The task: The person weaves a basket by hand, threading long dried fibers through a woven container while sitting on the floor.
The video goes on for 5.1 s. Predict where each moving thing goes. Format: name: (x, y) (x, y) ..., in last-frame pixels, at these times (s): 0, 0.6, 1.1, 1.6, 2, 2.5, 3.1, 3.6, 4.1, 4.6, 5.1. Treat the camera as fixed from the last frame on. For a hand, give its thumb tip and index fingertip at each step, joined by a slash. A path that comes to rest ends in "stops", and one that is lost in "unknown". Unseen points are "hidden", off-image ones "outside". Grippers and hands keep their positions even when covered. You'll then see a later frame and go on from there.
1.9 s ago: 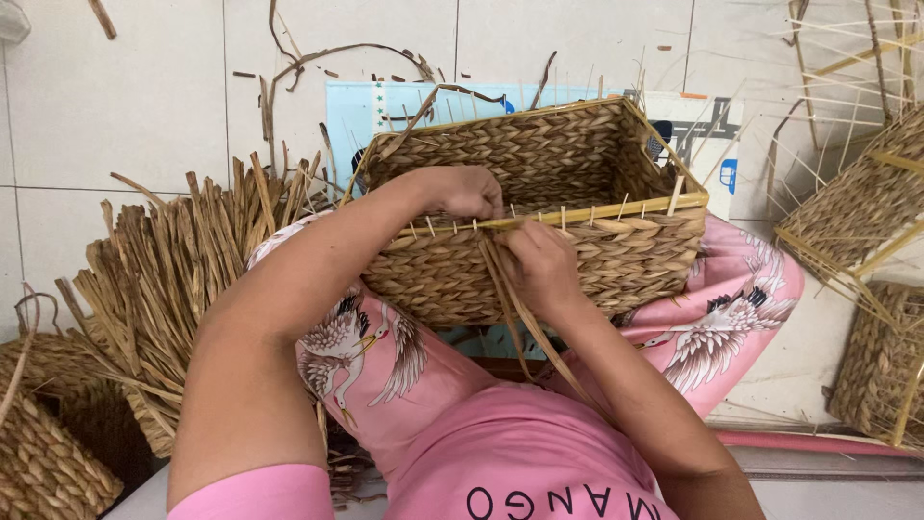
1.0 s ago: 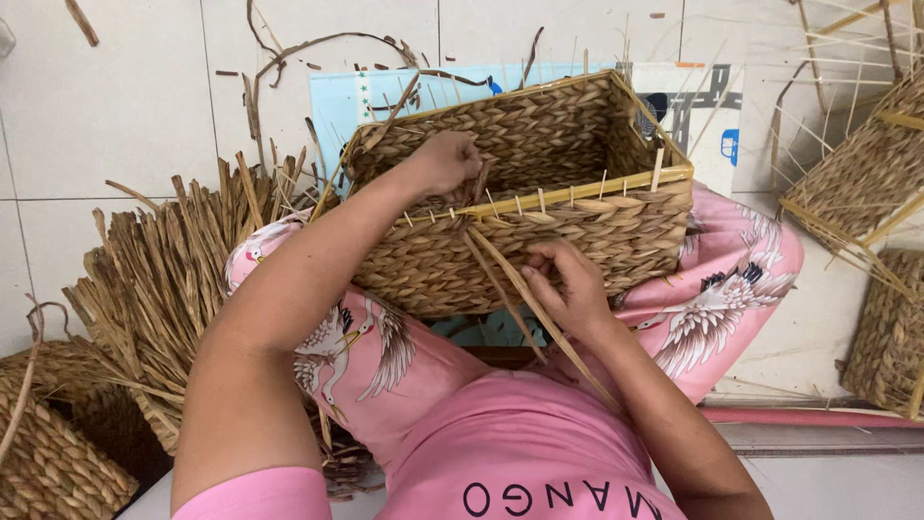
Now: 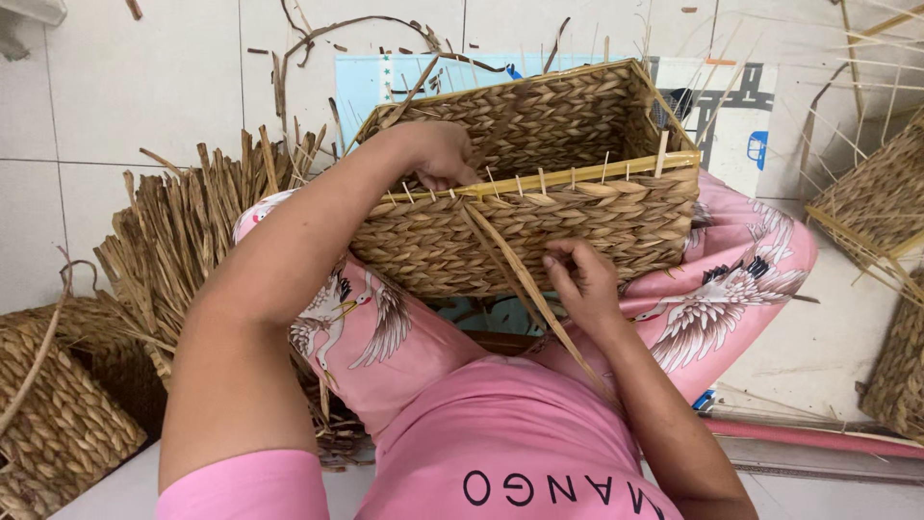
rectangular woven basket with yellow rim: (525, 176) (513, 181) (508, 178) (519, 159) (525, 176) (524, 175) (560, 166) (557, 168) (563, 164) (524, 175) (524, 175)
dark brown fiber strand: (465, 173) (485, 189) (482, 187) (467, 154) (415, 193) (536, 205) (540, 212) stops
dried fiber stalk: hidden hidden hidden hidden hidden hidden hidden hidden (242, 237) (116, 272) (88, 270)
left hand: (479, 184)/(458, 186) (514, 181)/(498, 182) (505, 204)/(493, 168) (484, 135)/(470, 130) (391, 167)/(401, 176) (452, 237)/(459, 208) (260, 259)/(259, 259) (264, 267)/(259, 266) (258, 264)/(251, 263) (181, 222)/(173, 231) (87, 297)/(86, 299)
right hand: (548, 260)/(551, 248) (544, 258)/(549, 247) (550, 257)/(555, 248) (569, 234)/(571, 223) (559, 225)/(561, 217) (541, 198)/(538, 203) (766, 162)/(754, 163) (716, 179)/(714, 170) (764, 177)/(759, 163) (559, 245)/(553, 242) (543, 238)/(543, 238)

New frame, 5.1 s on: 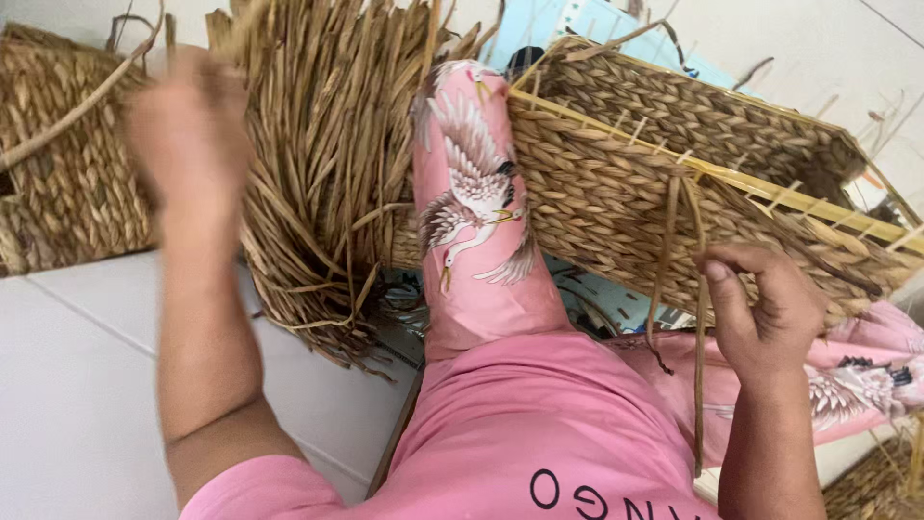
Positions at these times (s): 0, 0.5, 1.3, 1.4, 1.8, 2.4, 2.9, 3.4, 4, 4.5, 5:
dried fiber stalk: (231, 51) (234, 118) hidden hidden hidden hidden hidden hidden hidden hidden hidden
long flat pale fiber strand: hidden hidden hidden hidden hidden (249, 137) (231, 128) (230, 105) (90, 92) (725, 265) (799, 310)
left hand: (221, 80)/(218, 81) (224, 119)/(169, 122) (283, 139)/(289, 152) (286, 139)/(294, 149) (249, 139)/(250, 114) (277, 134)/(283, 141) (245, 129)/(245, 137) (259, 131)/(245, 125) (72, 8)/(84, 21) (574, 182)/(580, 172) (632, 222)/(647, 200)
right hand: (717, 262)/(719, 263) (737, 273)/(735, 272) (708, 270)/(708, 265) (706, 271)/(707, 269) (707, 275)/(711, 272) (704, 273)/(707, 267) (704, 274)/(707, 266) (695, 276)/(701, 262) (699, 274)/(703, 262) (834, 315)/(812, 309) outside

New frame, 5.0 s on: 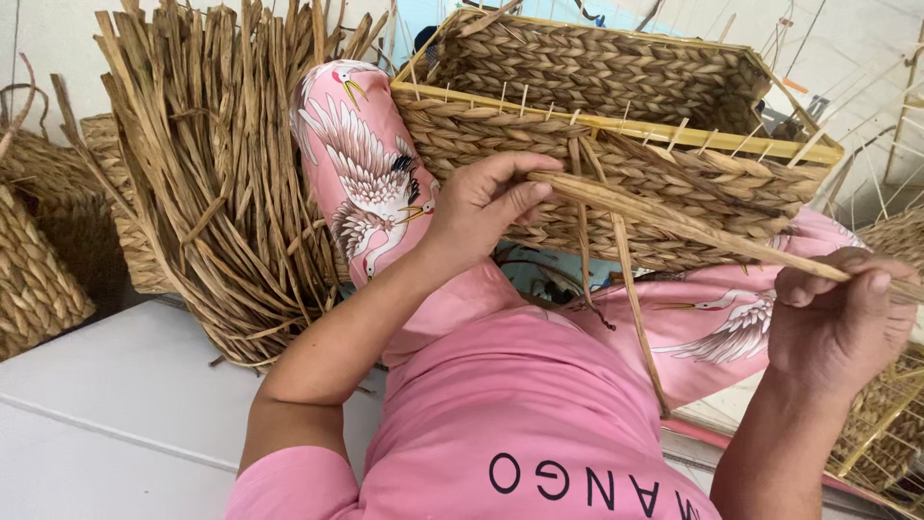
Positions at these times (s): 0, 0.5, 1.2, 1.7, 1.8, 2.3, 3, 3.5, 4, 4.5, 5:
rectangular woven basket with yellow rim: (606, 137) (606, 137) (600, 147) (596, 149) (594, 150) (590, 142) (592, 147) (589, 152) (589, 156) (601, 150) (596, 148)
long tan fiber strand: (628, 277) (628, 277) (628, 277) (628, 277) (628, 277) (628, 277) (628, 277) (628, 277) (609, 304) (757, 260) (719, 303)
short fiber strand with dark tip: (583, 238) (583, 238) (583, 238) (583, 238) (583, 238) (583, 238) (583, 238) (583, 238) (583, 238) (749, 125) hidden
long flat pale fiber strand: (715, 238) (741, 297) (745, 276) (757, 296) (755, 300) (760, 281) (758, 300) (750, 303) (724, 295) (752, 228) (736, 279)
left hand: (544, 187)/(555, 162) (594, 237)/(602, 227) (563, 147)/(579, 139) (560, 146)/(570, 138) (560, 147)/(569, 137) (558, 132)/(560, 120) (559, 143)/(562, 124) (552, 151)/(551, 132) (579, 153)/(592, 147) (587, 149)/(590, 133) (595, 160)/(605, 149)
right hand: (878, 285)/(846, 298) (611, 251)/(625, 231) (604, 180)/(595, 161) (614, 198)/(590, 158) (606, 192)/(592, 160) (608, 175)/(590, 140) (606, 158)/(612, 152) (634, 166)/(639, 162) (543, 257)/(597, 226) (616, 189)/(614, 172) (588, 197)/(589, 191)

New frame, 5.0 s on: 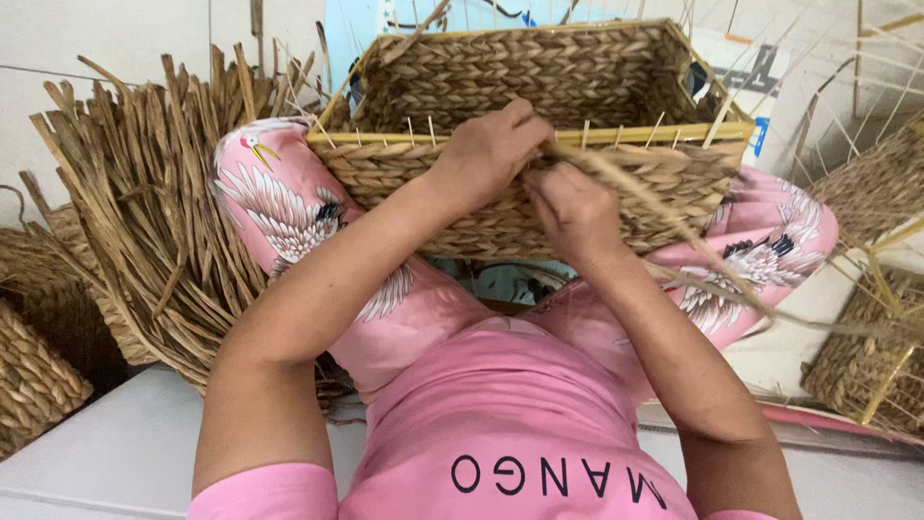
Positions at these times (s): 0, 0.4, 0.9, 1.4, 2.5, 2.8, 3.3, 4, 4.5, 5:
long tan fiber strand: (664, 272) (598, 238) (661, 261) (701, 156) (704, 212) (707, 205) (686, 205) (677, 122) (579, 265) (664, 244)
short fiber strand with dark tip: hidden hidden hidden hidden (593, 223) (583, 217) hidden hidden (597, 193) hidden
long flat pale fiber strand: (693, 243) (704, 276) (708, 252) (731, 158) (723, 160) (712, 199) (699, 169) (695, 117) (698, 252) (736, 83)
left hand: (535, 150)/(541, 137) (533, 137)/(529, 133) (536, 153)/(547, 140) (554, 145)/(556, 127) (544, 152)/(549, 145) (547, 138)/(544, 136) (555, 149)/(565, 131) (568, 142)/(561, 131) stops
right hand: (532, 188)/(532, 182) (596, 157)/(594, 142) (557, 198)/(574, 177) (575, 178)/(574, 161) (597, 145)/(598, 124) (602, 162)/(613, 159) (567, 221)/(597, 180) (623, 153)/(632, 137) (590, 345)/(579, 267) (860, 206)/(885, 190)

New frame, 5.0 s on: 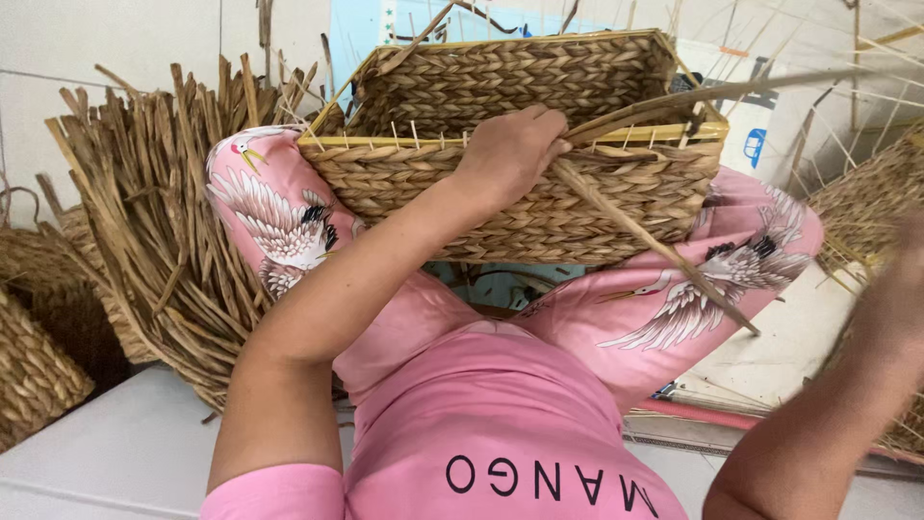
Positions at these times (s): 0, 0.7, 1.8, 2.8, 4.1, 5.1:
long tan fiber strand: (657, 248) (633, 146) (698, 173) (619, 234) (710, 200) (705, 229)
long flat pale fiber strand: (729, 91) (641, 278) (661, 306) (703, 175) (748, 182) (704, 160)
left hand: (566, 147)/(553, 137) (554, 146)/(567, 133) (565, 134)/(557, 136) (573, 150)/(582, 141) (581, 144)/(590, 129) (595, 136)/(600, 135)
right hand: (855, 213)/(879, 198) (609, 164)/(613, 151) unknown

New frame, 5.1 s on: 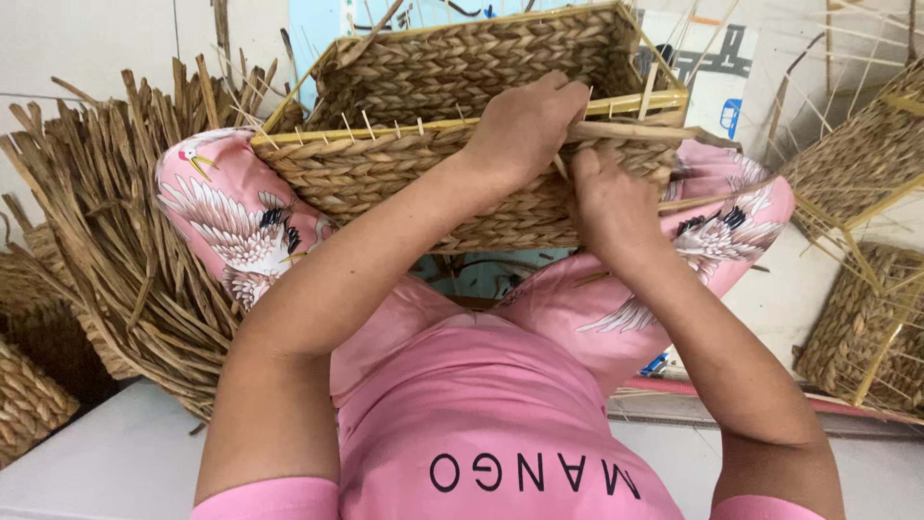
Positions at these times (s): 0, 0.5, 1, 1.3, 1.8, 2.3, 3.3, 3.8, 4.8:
long tan fiber strand: (679, 205) (668, 150) (686, 166) (683, 131) (663, 156) (663, 133) (625, 277) (618, 279) (717, 169)
long flat pale fiber strand: (671, 134) (743, 96) (710, 115) (675, 210) (682, 217) (677, 141) (787, 92) (712, 106) (809, 148)
left hand: (562, 119)/(566, 117) (581, 130)/(575, 117) (571, 135)/(562, 122) (571, 126)/(578, 113) (586, 126)/(583, 114) (575, 138)/(579, 131) (569, 136)/(575, 123) (570, 144)/(585, 127) (608, 136)/(604, 126)
right hand: (585, 187)/(592, 170) (623, 112)/(621, 94) (591, 136)/(586, 117) (614, 148)/(618, 134) (618, 140)/(638, 132) (638, 131)/(655, 134) (595, 140)/(581, 117) (660, 133)/(670, 107) (635, 129)/(634, 118)

